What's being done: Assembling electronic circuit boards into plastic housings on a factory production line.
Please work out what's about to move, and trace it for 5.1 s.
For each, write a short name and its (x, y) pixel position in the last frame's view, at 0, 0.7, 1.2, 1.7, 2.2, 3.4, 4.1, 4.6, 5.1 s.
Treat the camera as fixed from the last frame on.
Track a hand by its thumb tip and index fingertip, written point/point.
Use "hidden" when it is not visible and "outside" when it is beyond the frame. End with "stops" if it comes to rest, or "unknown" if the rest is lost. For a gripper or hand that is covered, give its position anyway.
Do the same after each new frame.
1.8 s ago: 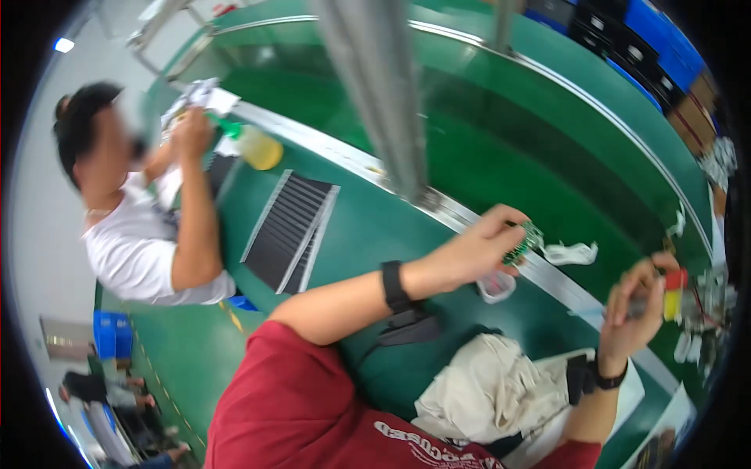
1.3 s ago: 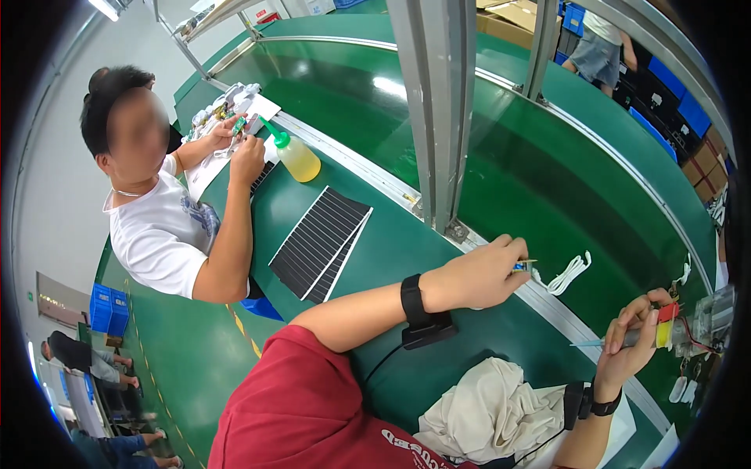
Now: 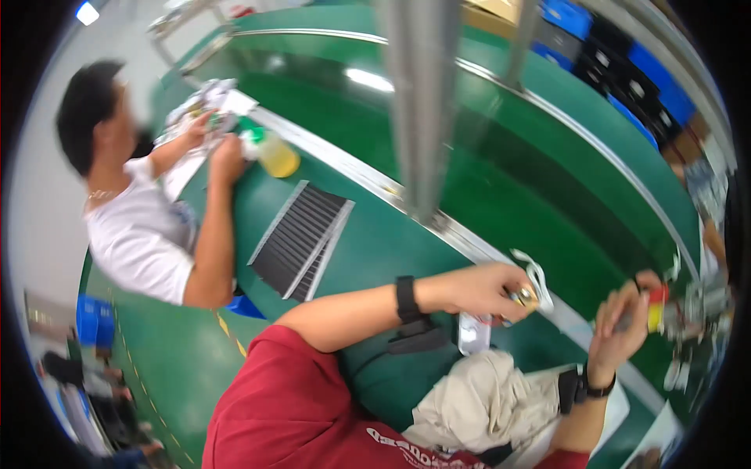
green circuit board with white cable and plastic housing: (523, 297) (511, 315) (516, 322) (514, 323) (509, 319) (560, 195) (560, 195) (558, 201) (552, 182)
glue dispenser with blue nozzle and red switch: (657, 317) (644, 295) (637, 297) (641, 297) (650, 294) (640, 302) (628, 297) (611, 283) (618, 291)
left hand: (522, 315)/(530, 303) (519, 326)/(532, 309) (524, 328)/(541, 310) (524, 332)/(540, 313) (519, 332)/(535, 316) (526, 246)/(534, 231) (549, 206)/(550, 191) (564, 183)/(547, 174) (555, 160)/(556, 161)
right hand: (650, 293)/(641, 273) (632, 263)/(618, 262) (621, 267)/(613, 272) (625, 268)/(616, 273) (636, 267)/(625, 248) (628, 273)/(615, 253) (611, 270)/(599, 254) (593, 258)/(581, 243) (604, 266)/(593, 250)

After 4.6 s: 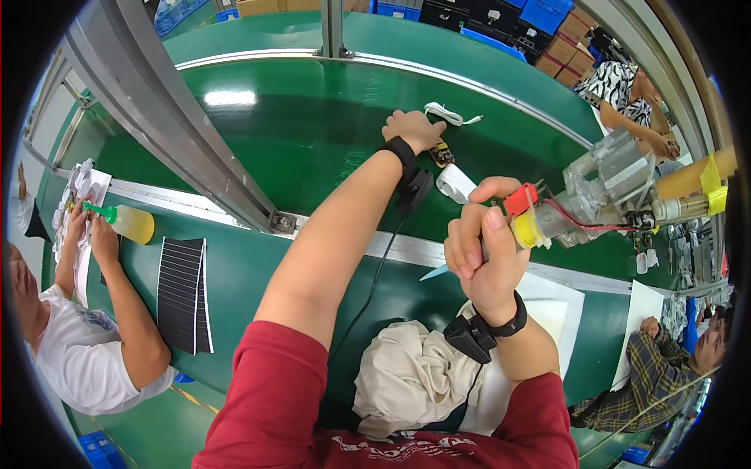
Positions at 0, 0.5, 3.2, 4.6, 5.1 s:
green circuit board with white cable and plastic housing: (440, 151) (424, 136) (334, 211) stops
glue dispenser with blue nozzle and red switch: (528, 227) (540, 231) hidden (553, 229) (553, 231)
left hand: (441, 131)/(420, 128) (420, 112)/(423, 113) (331, 183)/(344, 185) stops
right hand: (495, 208)/(475, 195) (512, 211)/(492, 198) unknown

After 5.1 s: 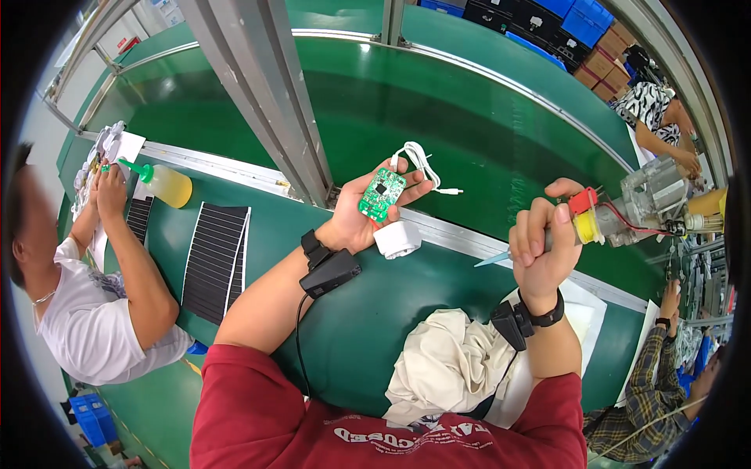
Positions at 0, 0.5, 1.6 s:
green circuit board with white cable and plastic housing: (381, 195) (389, 202) (399, 212)
left hand: (385, 166)/(401, 165) (386, 163)/(409, 170) (395, 167)/(420, 173)

